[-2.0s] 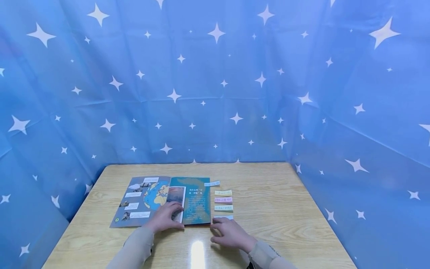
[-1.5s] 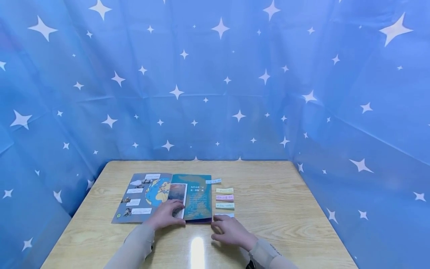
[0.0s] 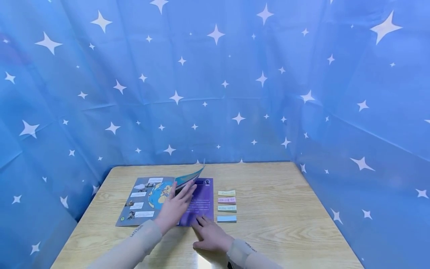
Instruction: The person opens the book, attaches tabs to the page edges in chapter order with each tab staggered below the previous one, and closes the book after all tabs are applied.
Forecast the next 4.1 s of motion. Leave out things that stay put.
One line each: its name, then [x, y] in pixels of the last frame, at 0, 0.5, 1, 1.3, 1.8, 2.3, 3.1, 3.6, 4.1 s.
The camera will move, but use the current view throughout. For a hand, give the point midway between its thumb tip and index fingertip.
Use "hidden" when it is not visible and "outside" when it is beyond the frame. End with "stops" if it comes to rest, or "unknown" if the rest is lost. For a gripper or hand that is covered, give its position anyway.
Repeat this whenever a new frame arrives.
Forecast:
left hand: [191, 201] [189, 204] [186, 205] [182, 203] [177, 202] [172, 202] [165, 204] [164, 205] [174, 203]

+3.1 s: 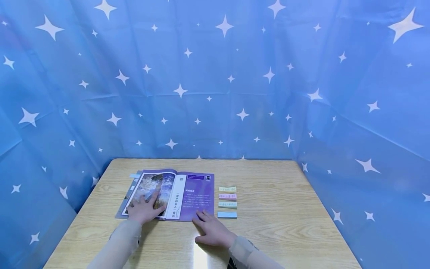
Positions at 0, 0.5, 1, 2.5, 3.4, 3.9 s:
left hand: [166, 199] [165, 200] [176, 199] [166, 193] stops

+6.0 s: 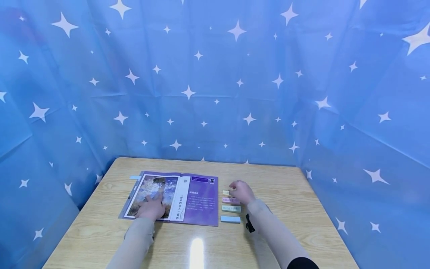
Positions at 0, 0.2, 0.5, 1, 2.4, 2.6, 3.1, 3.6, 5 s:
yellow sticky tab with writing: [229, 193] [229, 193] [230, 193] [229, 193] [236, 191] [236, 190] [234, 187] [225, 184] [218, 181]
yellow sticky tab pad: [229, 194] [229, 194] [230, 194] [229, 194] [236, 192] [236, 192] [234, 188] [225, 185] [217, 183]
left hand: [168, 198] [168, 198] [168, 199] [168, 199] [168, 197] [168, 195] [183, 189] [205, 184] [218, 186]
right hand: [234, 191] [236, 193] [237, 194] [237, 197] [243, 193] [244, 192] [243, 190] [234, 186] [225, 183]

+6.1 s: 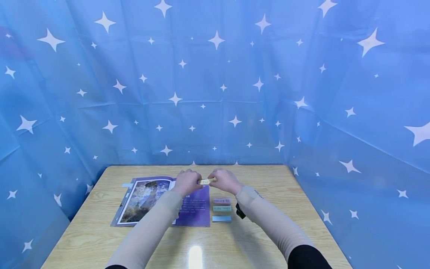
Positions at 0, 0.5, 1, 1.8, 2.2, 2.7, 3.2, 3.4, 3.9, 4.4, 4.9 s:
yellow sticky tab with writing: [206, 182] [205, 182] [203, 183] [206, 182] [206, 182] [205, 183] [206, 184] [211, 184] [217, 185] [220, 188] [221, 188]
yellow sticky tab pad: [206, 183] [205, 183] [203, 185] [205, 184] [206, 183] [204, 186] [203, 189] [203, 192] [216, 211] [222, 223] [222, 225]
left hand: [207, 187] [205, 187] [202, 189] [205, 188] [205, 188] [204, 190] [201, 193] [202, 197] [215, 216] [218, 227] [218, 228]
right hand: [214, 182] [212, 183] [212, 183] [213, 184] [213, 184] [212, 185] [213, 186] [218, 186] [225, 187] [228, 190] [229, 190]

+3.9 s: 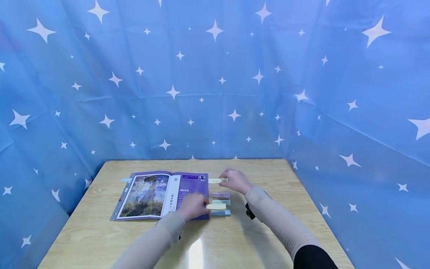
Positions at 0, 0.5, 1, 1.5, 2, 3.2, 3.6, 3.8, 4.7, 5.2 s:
yellow sticky tab pad: [216, 206] [222, 218] stops
left hand: [214, 211] [217, 222] [217, 223] [220, 218] [209, 197] [212, 191] stops
right hand: [225, 182] [227, 184] [228, 184] [227, 185] [223, 183] [219, 186] [219, 186] [219, 186] [222, 196] [208, 227]

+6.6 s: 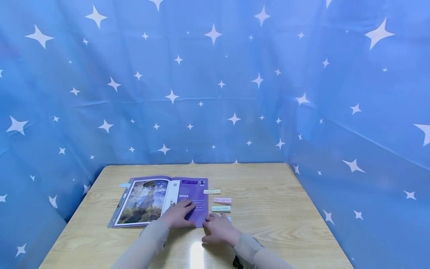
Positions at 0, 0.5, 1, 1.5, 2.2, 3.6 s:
left hand: [200, 215] [187, 216] [186, 217] [184, 215] [179, 213] [169, 204]
right hand: [207, 233] [211, 231] [217, 228] [215, 230] [207, 243] [209, 240]

